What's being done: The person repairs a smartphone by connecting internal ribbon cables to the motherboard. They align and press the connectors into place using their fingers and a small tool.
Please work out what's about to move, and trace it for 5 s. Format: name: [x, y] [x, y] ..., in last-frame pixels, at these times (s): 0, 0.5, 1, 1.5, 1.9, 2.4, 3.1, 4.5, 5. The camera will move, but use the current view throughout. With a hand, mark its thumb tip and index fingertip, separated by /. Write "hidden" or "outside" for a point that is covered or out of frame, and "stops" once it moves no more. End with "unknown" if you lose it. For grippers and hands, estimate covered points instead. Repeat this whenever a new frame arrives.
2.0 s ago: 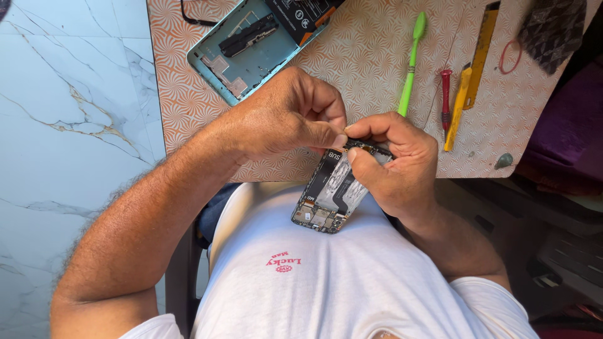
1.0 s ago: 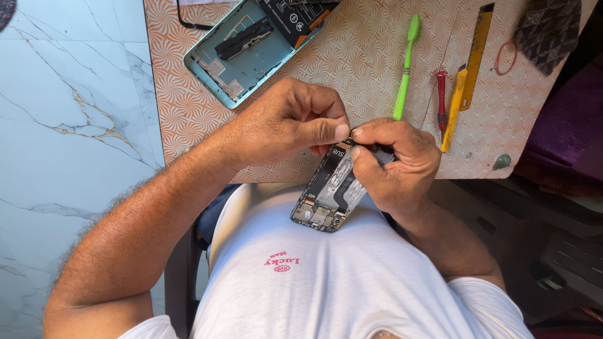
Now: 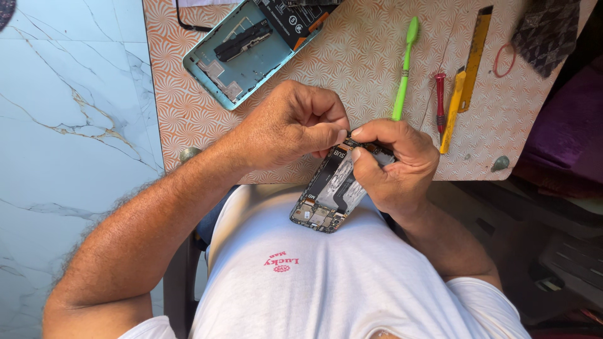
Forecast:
left hand: [343, 133]/[339, 142] [343, 133]/[338, 141] [345, 131]/[335, 140] [342, 134]/[336, 141] [343, 133]/[336, 139] [340, 134]/[335, 139] [341, 139]/[329, 138] [356, 148]/[354, 144] [354, 147]/[355, 144]
right hand: [359, 147]/[362, 135] [357, 147]/[361, 138] [356, 145]/[359, 137] [356, 146]/[360, 137] [353, 147]/[365, 128] [351, 145]/[367, 128] [347, 144]/[364, 125] [369, 136]/[367, 122] [372, 138]/[368, 123]

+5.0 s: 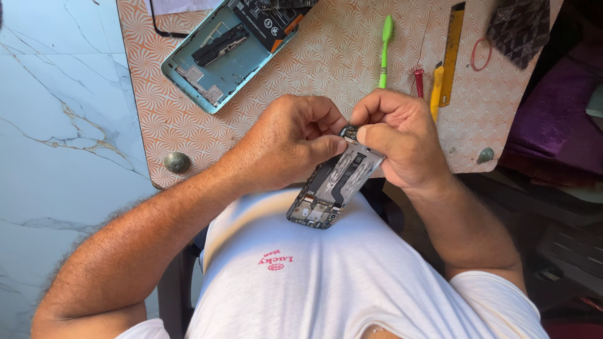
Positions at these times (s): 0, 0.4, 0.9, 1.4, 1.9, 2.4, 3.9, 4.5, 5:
opened smartphone chassis: [334, 180] [333, 180] [335, 182] [338, 179] [339, 182] [339, 181] [340, 160] [351, 143] [355, 107]
left hand: [344, 145]/[345, 141] [342, 137]/[340, 141] [343, 156]/[340, 149] [346, 160]/[345, 153] [345, 162]/[344, 156] [344, 161]/[345, 153] [344, 142]/[340, 136] [367, 110]/[353, 110] [313, 64]/[303, 46]
right hand: [364, 135]/[357, 120] [357, 136]/[355, 122] [358, 135]/[357, 124] [359, 131]/[350, 126] [358, 130]/[351, 130] [370, 138]/[355, 136] [368, 147]/[353, 126] [376, 132]/[360, 122] [410, 101]/[395, 94]

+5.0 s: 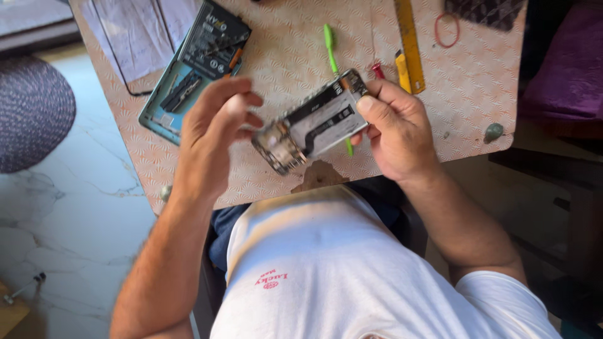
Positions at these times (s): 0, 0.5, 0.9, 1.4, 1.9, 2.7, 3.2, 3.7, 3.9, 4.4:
opened smartphone chassis: [311, 121] [268, 105] [290, 108] [301, 93] [307, 85] [301, 83] stops
green toothbrush: [338, 77] [367, 68] [379, 64] stops
red precision screwdriver: [379, 73] [379, 73] [388, 67] [385, 88] stops
left hand: [239, 101]/[247, 82] [227, 109]/[212, 79] [257, 88]/[250, 54] [272, 74]/[254, 39] [290, 112]/[295, 90] [290, 116]/[290, 88] stops
right hand: [365, 102]/[351, 98] [352, 119]/[364, 96] [359, 99]/[364, 89] [351, 115]/[337, 105] [345, 129]/[327, 102] [320, 135]/[324, 95] [327, 141]/[324, 94] [324, 134]/[325, 93] [325, 139]/[324, 96] [342, 135]/[336, 103]

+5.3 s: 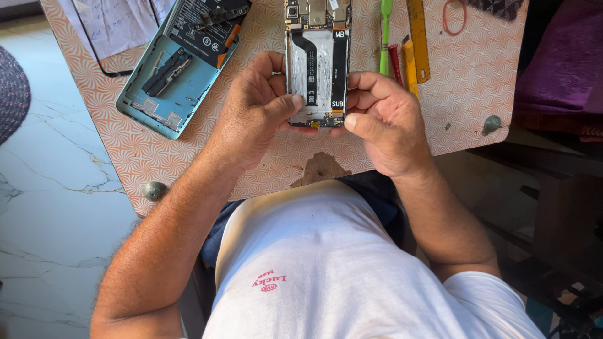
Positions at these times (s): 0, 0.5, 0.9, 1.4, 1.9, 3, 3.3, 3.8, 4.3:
opened smartphone chassis: [318, 62] [319, 63] [322, 61] [320, 57] [318, 55] [316, 178] [316, 191] [312, 195] [311, 195]
left hand: [300, 98]/[301, 67] [301, 98]/[302, 69] [310, 107]/[299, 67] [324, 117]/[302, 61] [331, 108]/[305, 64] [313, 158]/[317, 151] [319, 168]/[325, 165] [318, 163]/[325, 168] [316, 161]/[315, 172]
right hand: [350, 117]/[341, 82] [351, 114]/[340, 81] [352, 112]/[343, 80] [350, 110]/[343, 78] [344, 113]/[347, 70] [357, 156]/[342, 130] [355, 171]/[339, 142] [351, 175]/[337, 147] [340, 177]/[331, 152]

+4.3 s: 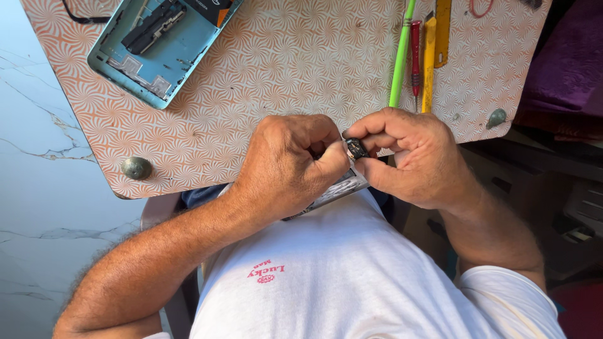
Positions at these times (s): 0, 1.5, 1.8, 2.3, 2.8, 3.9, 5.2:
opened smartphone chassis: [326, 182] [335, 177] [333, 176] [331, 172] [329, 174] [340, 77] [403, 66]
left hand: [339, 146]/[334, 157] [342, 149]/[333, 155] [339, 144]/[329, 153] [333, 135]/[331, 148] [335, 134]/[333, 148] [222, 86]/[253, 38] [397, 61]/[406, 52]
right hand: [357, 164]/[351, 135] [357, 140]/[351, 143] [363, 141]/[348, 140] [375, 143]/[349, 132] [366, 149]/[345, 131] [421, 79]/[418, 66] [332, 89]/[324, 73]

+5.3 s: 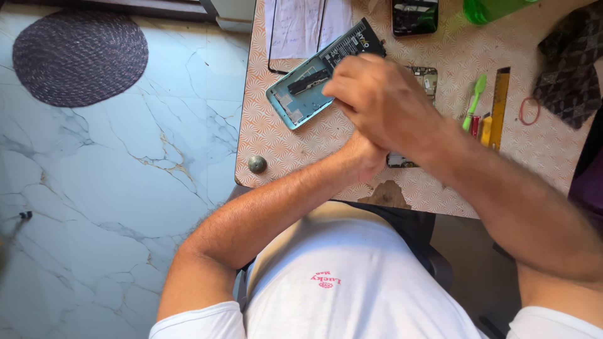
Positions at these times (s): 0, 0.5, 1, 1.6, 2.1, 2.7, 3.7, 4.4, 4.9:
opened smartphone chassis: [413, 117] [407, 96] [386, 115] [382, 138] [392, 154] [390, 144] [377, 99] [385, 105] [389, 107]
black speaker module: [308, 82] [285, 71] [385, 72] [438, 70] [331, 85] [344, 57] [435, 104] [430, 137] [434, 140]
silver SIM tray: hidden hidden [366, 70] [408, 73] [335, 79] [290, 87] stops
left hand: [411, 108]/[420, 101] [415, 92]/[419, 79] [389, 95]/[403, 95] [383, 141]/[395, 128] [394, 157]/[408, 144] [393, 142]/[407, 138] [383, 95]/[388, 91] [363, 82]/[403, 88] [366, 81]/[406, 89]
right hand: [335, 99]/[329, 92] [301, 69]/[301, 59] [373, 70]/[386, 72] [413, 78]/[430, 79] [349, 85]/[355, 81] [373, 59]/[383, 55] [420, 120]/[428, 111] [421, 148]/[435, 138] [429, 161]/[442, 143]

